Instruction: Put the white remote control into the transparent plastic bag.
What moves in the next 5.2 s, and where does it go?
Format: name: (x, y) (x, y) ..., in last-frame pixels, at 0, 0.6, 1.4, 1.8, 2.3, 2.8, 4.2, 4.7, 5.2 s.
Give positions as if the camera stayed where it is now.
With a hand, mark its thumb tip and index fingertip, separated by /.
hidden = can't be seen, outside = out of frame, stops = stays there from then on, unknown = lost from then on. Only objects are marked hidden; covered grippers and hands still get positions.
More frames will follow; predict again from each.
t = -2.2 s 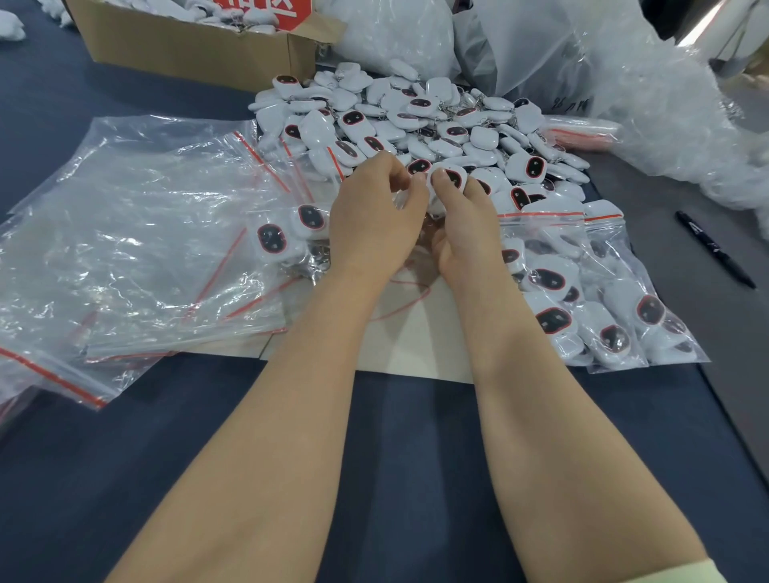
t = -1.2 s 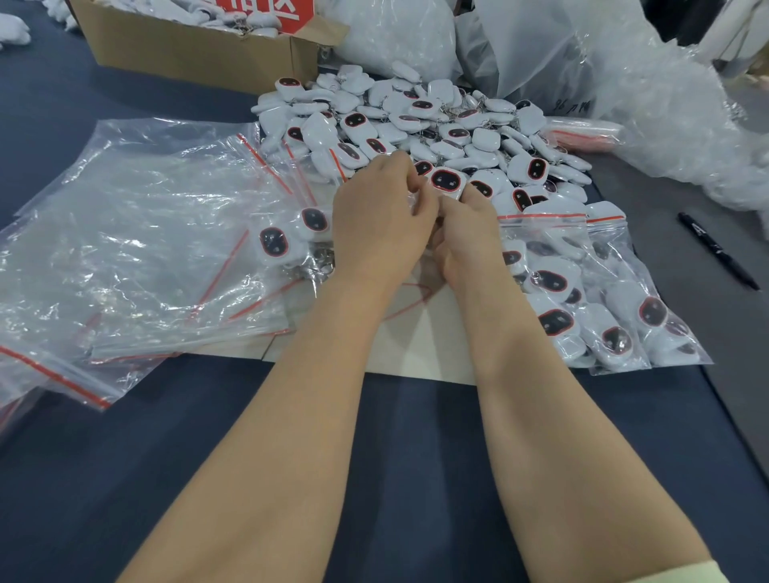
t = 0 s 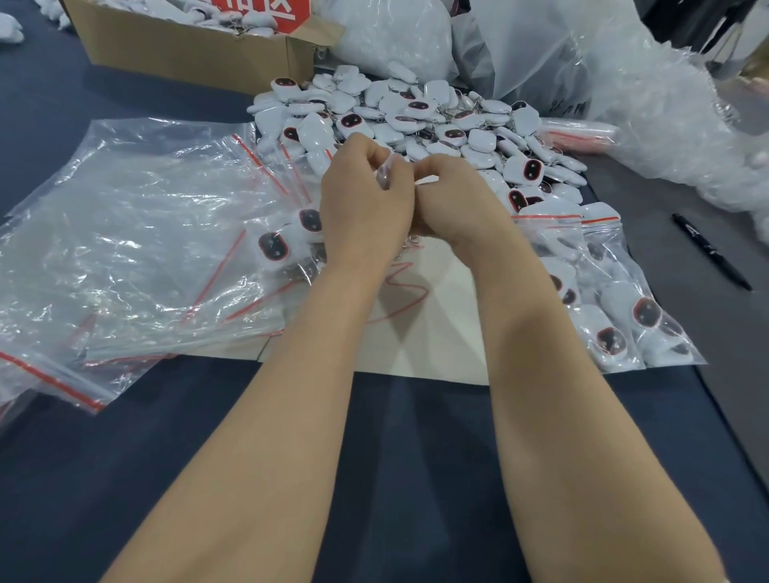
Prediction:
transparent zip bag with red seal: (329, 228) (326, 226) (332, 242) (332, 242) (332, 242) (333, 243) (326, 235) (331, 232) (337, 233)
white remote control fob: (427, 180) (312, 272) stops
white remote control fob: hidden hidden (451, 178) (441, 184) (449, 184) (436, 184) (429, 169) (432, 176) (319, 233)
left hand: (391, 154)/(387, 161) (403, 142)/(399, 153) (417, 175)/(408, 184) (416, 175)/(408, 183) (418, 177)/(409, 185) (420, 173)/(410, 186) (389, 150)/(391, 165) (401, 140)/(400, 148) (419, 140)/(419, 146)
right hand: (393, 190)/(387, 194) (381, 220)/(362, 204) (441, 199)/(445, 193) (448, 215)/(460, 191) (431, 213)/(433, 203) (415, 187)/(421, 193) (423, 168)/(433, 178) (411, 191)/(400, 187) (393, 222)/(385, 217)

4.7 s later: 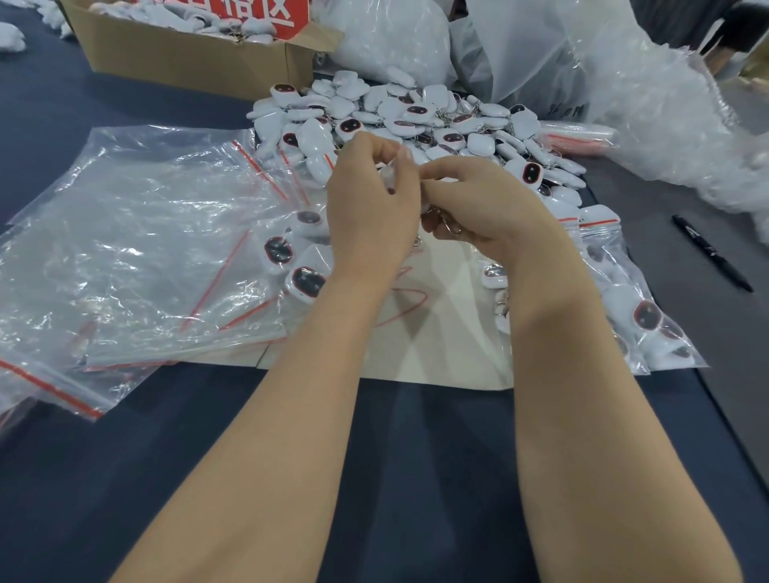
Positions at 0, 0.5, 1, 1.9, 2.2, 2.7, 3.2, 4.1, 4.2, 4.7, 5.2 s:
white remote control fob: (430, 180) (316, 238) stops
white remote control fob: hidden hidden (455, 176) (451, 187) (453, 188) (449, 174) (447, 161) (451, 176) (450, 178) (444, 176) (429, 157)
left hand: (398, 145)/(397, 153) (416, 145)/(416, 151) (408, 162)/(405, 170) (415, 169)/(408, 173) (414, 170)/(409, 176) (417, 170)/(411, 174) (417, 170)/(411, 176) (417, 170)/(411, 175) (416, 171)/(411, 176) (418, 170)/(412, 176) (397, 159)/(394, 167)
right hand: (409, 195)/(398, 192) (392, 226)/(383, 222) (415, 213)/(405, 186) (391, 221)/(412, 176) (400, 215)/(424, 179) (425, 177)/(464, 180) (448, 174)/(436, 173) (435, 169)/(431, 174) (446, 173)/(435, 176) (422, 192)/(419, 188) (443, 153)/(446, 165)

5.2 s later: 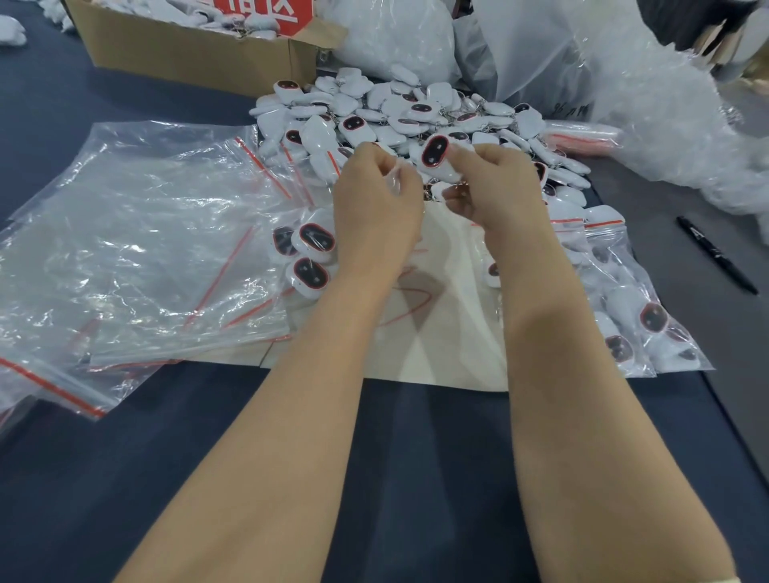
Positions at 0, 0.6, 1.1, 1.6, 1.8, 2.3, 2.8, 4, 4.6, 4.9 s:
white remote control fob: (434, 155) (305, 241) stops
white remote control fob: hidden hidden hidden (451, 190) (451, 190) (461, 185) (443, 204) (440, 185) stops
left hand: (401, 157)/(398, 165) (412, 131)/(409, 136) (397, 135)/(401, 135) (408, 168)/(404, 169) stops
right hand: (447, 151)/(450, 164) (392, 191)/(385, 201) (393, 194)/(374, 206) (422, 219)/(422, 204) (414, 214)/(430, 193) (459, 175)/(473, 174) (435, 203)/(435, 193) (427, 186)/(426, 177) (418, 184)/(425, 192) (435, 183)/(420, 185)

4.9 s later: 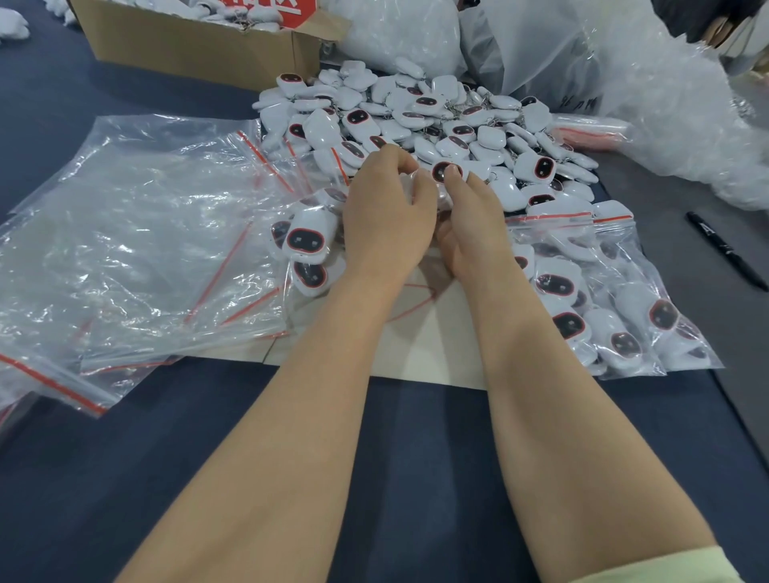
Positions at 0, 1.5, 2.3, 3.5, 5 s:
white remote control fob: (446, 175) hidden (335, 195) stops
white remote control fob: hidden hidden hidden (492, 193) (454, 174)
left hand: (416, 163)/(412, 164) (408, 140)/(413, 135) (412, 130)/(416, 126) (417, 156)/(423, 153) (420, 154)/(426, 151)
right hand: (440, 176)/(425, 178) (401, 191)/(386, 183) (407, 193)/(402, 202) (466, 213)/(473, 203) (437, 174)/(428, 175)

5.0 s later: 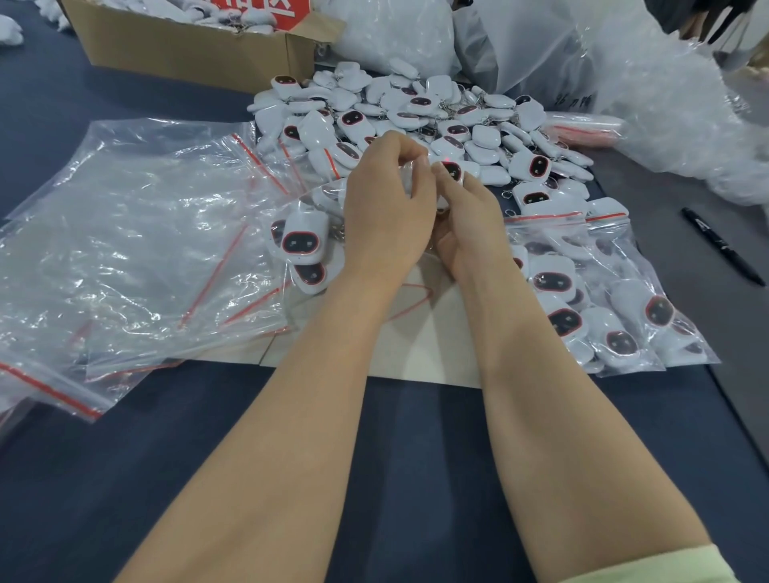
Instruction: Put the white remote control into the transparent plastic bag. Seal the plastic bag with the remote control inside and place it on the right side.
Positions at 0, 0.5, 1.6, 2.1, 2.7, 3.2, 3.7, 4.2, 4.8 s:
transparent zip bag with red seal: (338, 225) (337, 226) (341, 219) (367, 191) (406, 174) (420, 206) (424, 209) (421, 212) (419, 215)
white remote control fob: (448, 174) (444, 175) (339, 232) hidden hidden hidden hidden hidden hidden
left hand: (413, 155)/(419, 152) (414, 156)/(419, 154) (413, 132)/(422, 130) (372, 106)/(383, 106) (387, 84)/(361, 82) (439, 190)/(437, 189) (398, 143)/(405, 159) (367, 126)/(375, 146) (373, 127)/(384, 142)
right hand: (431, 174)/(422, 176) (422, 190)/(418, 176) (410, 208)/(385, 203) (427, 119)/(421, 135) (434, 133)/(430, 132) (502, 88)/(444, 138) (465, 88)/(454, 153) (435, 128)/(435, 145) (416, 145)/(410, 150)

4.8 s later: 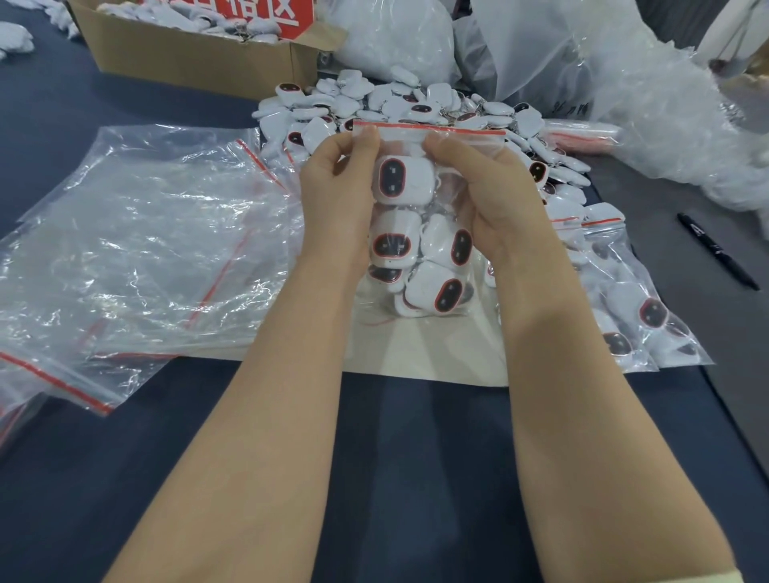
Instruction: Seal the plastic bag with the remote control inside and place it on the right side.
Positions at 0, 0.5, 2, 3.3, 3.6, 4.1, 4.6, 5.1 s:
transparent zip bag with red seal: (421, 219) (419, 222) (419, 228) (422, 237) (420, 238) (419, 238) (413, 240) (410, 241)
left hand: (376, 134)/(387, 148) (394, 139)/(409, 150) (376, 135)/(393, 155) (386, 152)/(399, 163) (374, 145)/(394, 164) (398, 155)/(404, 165) (402, 161)/(394, 175) (387, 173)/(378, 181)
right hand: (417, 151)/(412, 156) (413, 150)/(408, 167) (410, 154)/(407, 173) (410, 160)/(410, 171) (404, 166)/(404, 172) (403, 165)/(404, 172) (395, 170)/(391, 177) (425, 159)/(410, 183)

